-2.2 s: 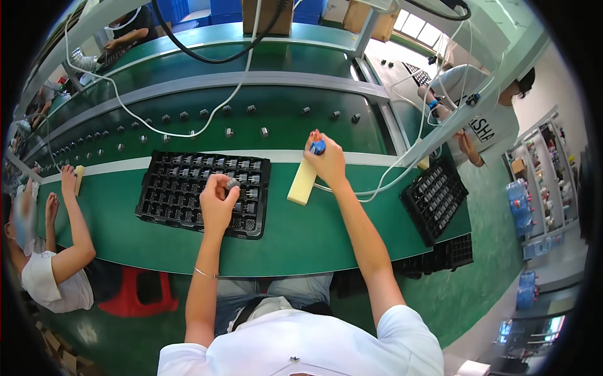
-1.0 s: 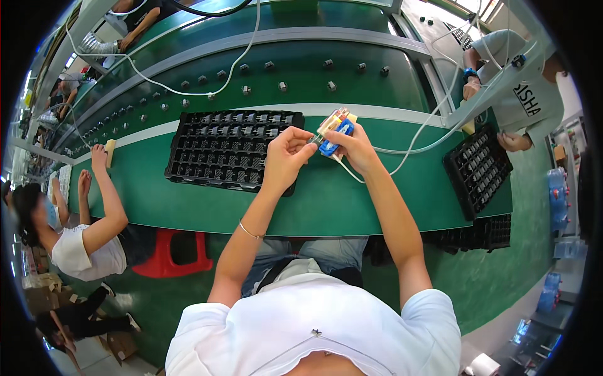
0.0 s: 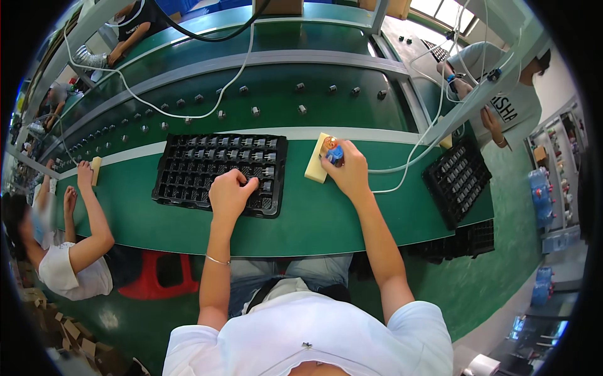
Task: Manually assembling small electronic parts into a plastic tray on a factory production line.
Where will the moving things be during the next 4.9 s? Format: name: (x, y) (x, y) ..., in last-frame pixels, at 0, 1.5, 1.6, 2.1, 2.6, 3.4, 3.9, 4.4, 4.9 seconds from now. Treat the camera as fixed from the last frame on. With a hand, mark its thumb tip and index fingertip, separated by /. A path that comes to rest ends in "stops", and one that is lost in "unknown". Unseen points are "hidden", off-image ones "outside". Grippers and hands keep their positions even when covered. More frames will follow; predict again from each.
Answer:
blue and clear corded test clamp: (333, 151) (333, 100) (332, 97) (331, 107) (344, 137) (349, 181) (321, 197) (317, 193) (348, 151)
small two-prong plug part: hidden (265, 172) (263, 171) hidden hidden (77, 362) (288, 200) (298, 200) (333, 154)
left hand: (254, 179)/(241, 184) (269, 176)/(267, 168) (267, 175)/(265, 169) unknown
right hand: (325, 158)/(334, 143) (323, 107)/(334, 103) (323, 104)/(333, 100) (319, 108)/(326, 102) (328, 141)/(335, 125) (331, 185)/(339, 165) (316, 194)/(313, 182) (310, 192)/(302, 183) (337, 152)/(346, 139)

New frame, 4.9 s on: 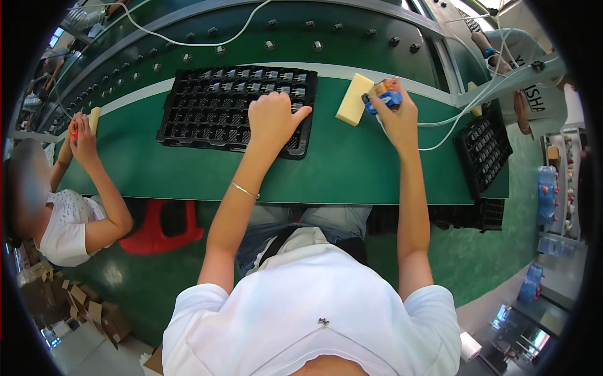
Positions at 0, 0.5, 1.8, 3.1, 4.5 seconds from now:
blue and clear corded test clamp: (383, 98) (369, 94) (370, 93) (343, 101) (370, 94)
small two-prong plug part: hidden hidden (290, 104) (315, 109) hidden
left hand: (304, 110)/(282, 109) (297, 108)/(280, 110) (294, 108)/(285, 105) (314, 113)/(309, 107) (293, 123)/(278, 128)
right hand: (373, 97)/(381, 85) (357, 98)/(370, 89) (356, 99)/(369, 91) (332, 98)/(331, 88) (355, 99)/(368, 89)

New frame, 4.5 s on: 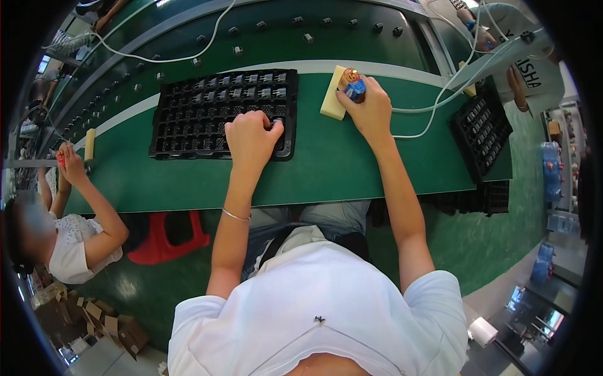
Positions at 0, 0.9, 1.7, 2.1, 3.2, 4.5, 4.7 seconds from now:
blue and clear corded test clamp: (354, 86) (346, 32) (317, 89) (320, 97) (356, 87) (348, 38) (344, 31)
small two-prong plug part: hidden (274, 123) (294, 99) (298, 105) hidden hidden hidden
small two-prong plug part: hidden hidden hidden hidden hidden (274, 99) (285, 106)
left hand: (279, 124)/(264, 131) (277, 124)/(267, 123) (295, 105)/(285, 100) (301, 108)/(289, 104) (226, 91)/(218, 95) (265, 98)/(281, 86) (277, 105)/(282, 97)
right hand: (339, 92)/(352, 80) (333, 40)/(346, 34) (304, 95)/(302, 83) (311, 101)/(306, 92) (341, 93)/(357, 75) (334, 50)/(348, 43) (334, 38)/(346, 34)

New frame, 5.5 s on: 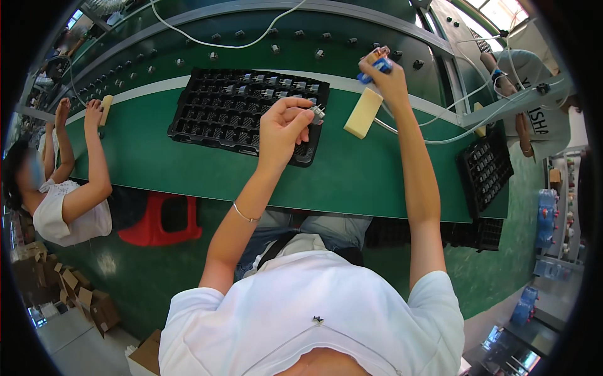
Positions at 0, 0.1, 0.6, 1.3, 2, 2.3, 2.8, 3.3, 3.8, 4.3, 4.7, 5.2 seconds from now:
blue and clear corded test clamp: (376, 65) (369, 86) (357, 114) (383, 108) (382, 105) (389, 66) (376, 79) (361, 118) (393, 111) (380, 110) (380, 108) (391, 63)
small two-prong plug part: (317, 114) (324, 111) (336, 119) hidden hidden hidden hidden hidden hidden hidden hidden hidden
small two-prong plug part: hidden hidden hidden hidden (306, 131) (311, 137) (319, 115) (339, 123) (376, 112) hidden hidden hidden
small two-prong plug part: hidden hidden hidden hidden hidden hidden hidden hidden hidden (260, 89) (306, 105) (307, 110)
left hand: (313, 112)/(313, 107) (319, 110)/(316, 108) (331, 121)/(324, 113) (236, 81)/(220, 88) (309, 135)/(306, 126) (309, 134)/(313, 129) (319, 122)/(313, 111) (339, 130)/(330, 119) (281, 92)/(258, 93) (273, 87)/(265, 89) (307, 110)/(305, 99) (309, 112)/(311, 104)
right hand: (365, 68)/(367, 69) (357, 85)/(355, 80) (351, 118)/(343, 110) (370, 112)/(383, 102) (369, 107)/(381, 99) (376, 71)/(385, 68) (364, 80)/(363, 73) (350, 121)/(346, 108) (380, 108)/(388, 101) (368, 113)/(383, 101) (368, 112)/(382, 100) (378, 67)/(388, 67)

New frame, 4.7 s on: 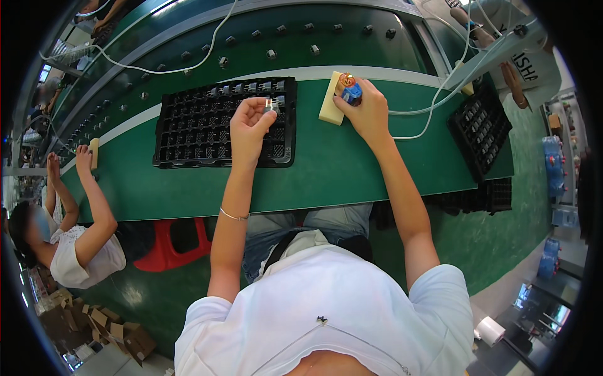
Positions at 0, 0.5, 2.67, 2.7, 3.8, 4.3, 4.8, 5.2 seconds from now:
blue and clear corded test clamp: (350, 89) (353, 39) (354, 90) (354, 90) (347, 48) (329, 98) (368, 87) (356, 89)
small two-prong plug part: hidden hidden (284, 102) (289, 105) (297, 104) (311, 108) (351, 93) hidden
left hand: (273, 112)/(268, 101) (276, 113)/(276, 104) (286, 106)/(277, 99) (293, 109)/(284, 102) (302, 109)/(293, 99) (316, 116)/(304, 105) (274, 97)/(253, 103) (273, 92)/(259, 99)
right hand: (337, 97)/(350, 81) (340, 48)/(351, 44) (341, 98)/(355, 84) (342, 98)/(355, 84) (337, 52)/(339, 51) (322, 103)/(313, 96) (353, 92)/(360, 85) (344, 96)/(356, 79)

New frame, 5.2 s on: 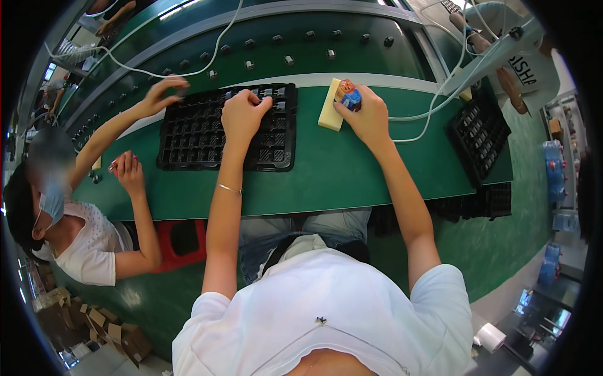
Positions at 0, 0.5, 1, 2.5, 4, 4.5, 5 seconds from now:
blue and clear corded test clamp: (350, 96) (349, 96) (352, 66) (358, 95) (354, 87) (352, 50) (352, 52)
left hand: (269, 100)/(255, 106) (292, 112)/(286, 106) (295, 109)/(291, 105) (290, 102)/(272, 108) (289, 99)/(282, 96) (289, 98)/(283, 94) (294, 95)/(297, 92)
right hand: (337, 103)/(349, 86) (337, 105)/(347, 89) (340, 72)/(352, 67) (344, 101)/(355, 90) (341, 92)/(354, 85) (342, 57)/(353, 58) (341, 59)/(352, 59)

